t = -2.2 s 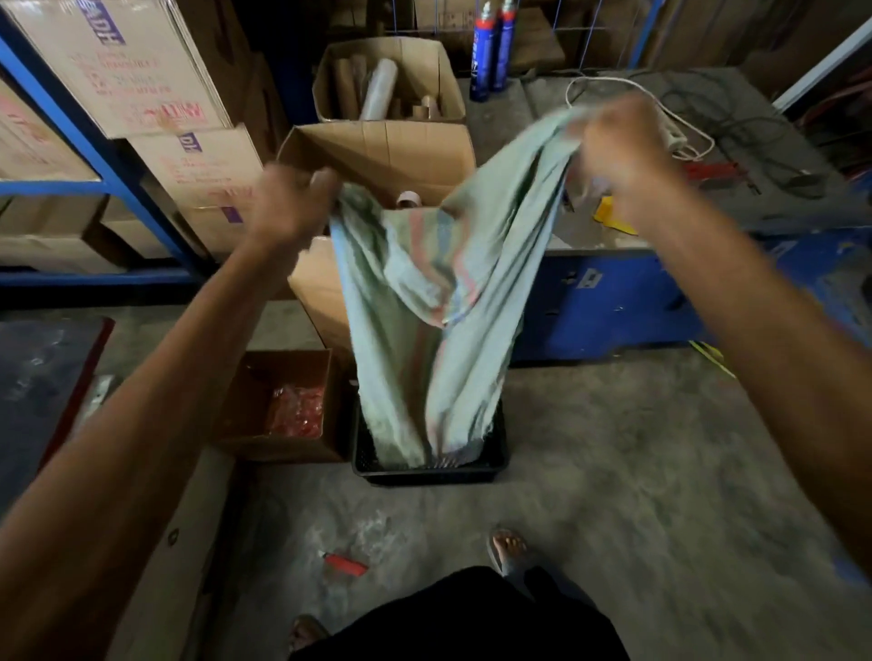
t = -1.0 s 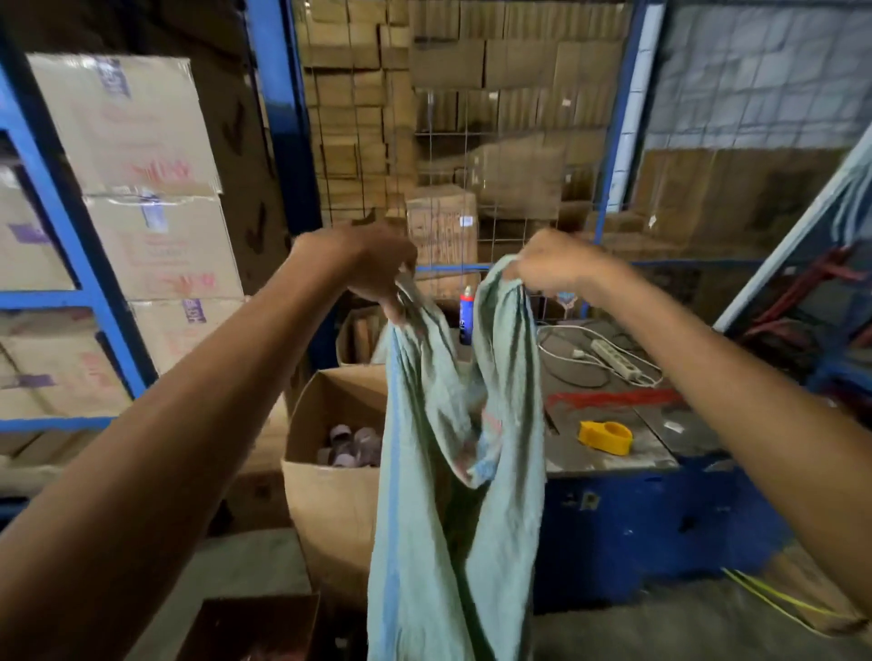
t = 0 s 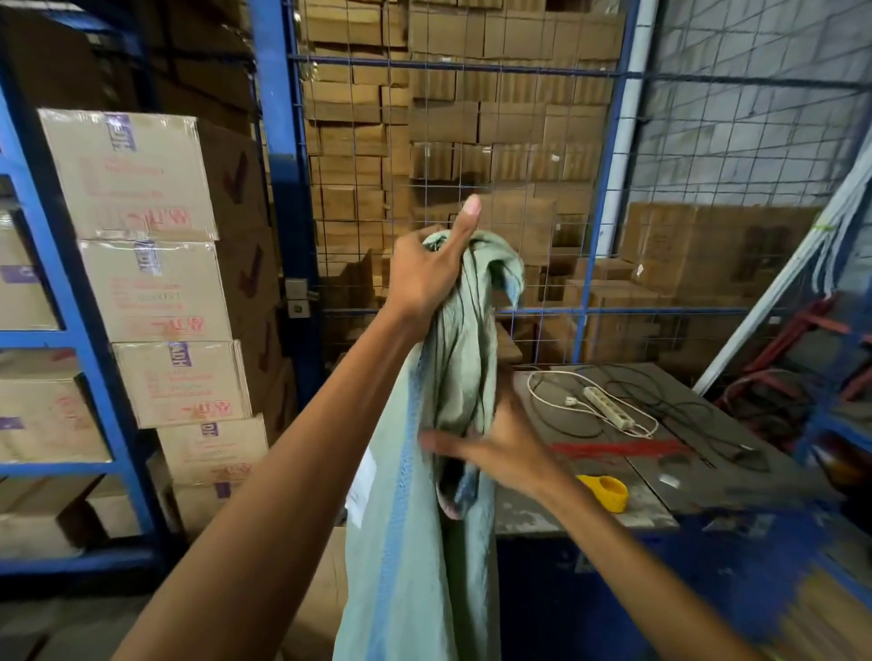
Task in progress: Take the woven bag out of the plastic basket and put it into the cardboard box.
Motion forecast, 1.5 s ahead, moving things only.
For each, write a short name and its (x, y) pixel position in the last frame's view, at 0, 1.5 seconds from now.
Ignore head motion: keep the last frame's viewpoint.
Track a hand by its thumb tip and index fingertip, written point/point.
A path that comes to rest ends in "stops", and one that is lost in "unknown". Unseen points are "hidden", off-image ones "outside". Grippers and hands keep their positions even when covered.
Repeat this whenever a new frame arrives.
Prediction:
pale green striped woven bag: (429, 463) (419, 420)
left hand: (481, 207)/(474, 261) (304, 398)/(285, 434)
right hand: (419, 428)/(456, 358) (434, 407)/(438, 386)

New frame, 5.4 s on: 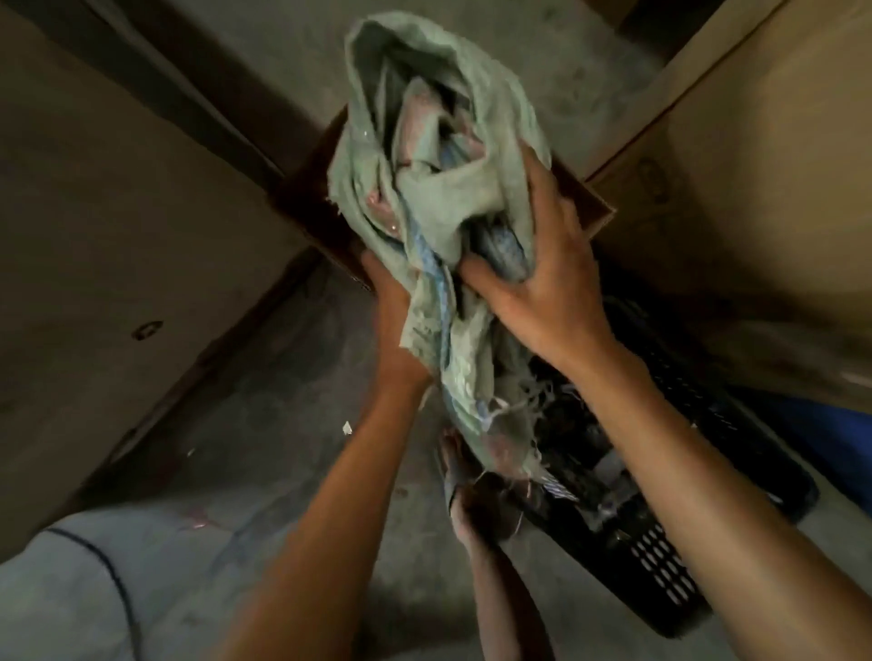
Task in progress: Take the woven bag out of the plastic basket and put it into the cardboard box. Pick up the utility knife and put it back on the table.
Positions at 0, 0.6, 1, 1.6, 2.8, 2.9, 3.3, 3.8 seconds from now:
pale green striped woven bag: (443, 225) (443, 243) (435, 248) stops
red utility knife: hidden (365, 472) (365, 472) (353, 461) outside hidden hidden outside
left hand: (415, 345)/(381, 331) (426, 263)/(403, 253) (300, 450)/(287, 423) (305, 535)/(270, 514) unknown
right hand: (455, 256)/(526, 149) (466, 267)/(479, 222) (353, 451)/(361, 393) (338, 489)/(365, 458) unknown

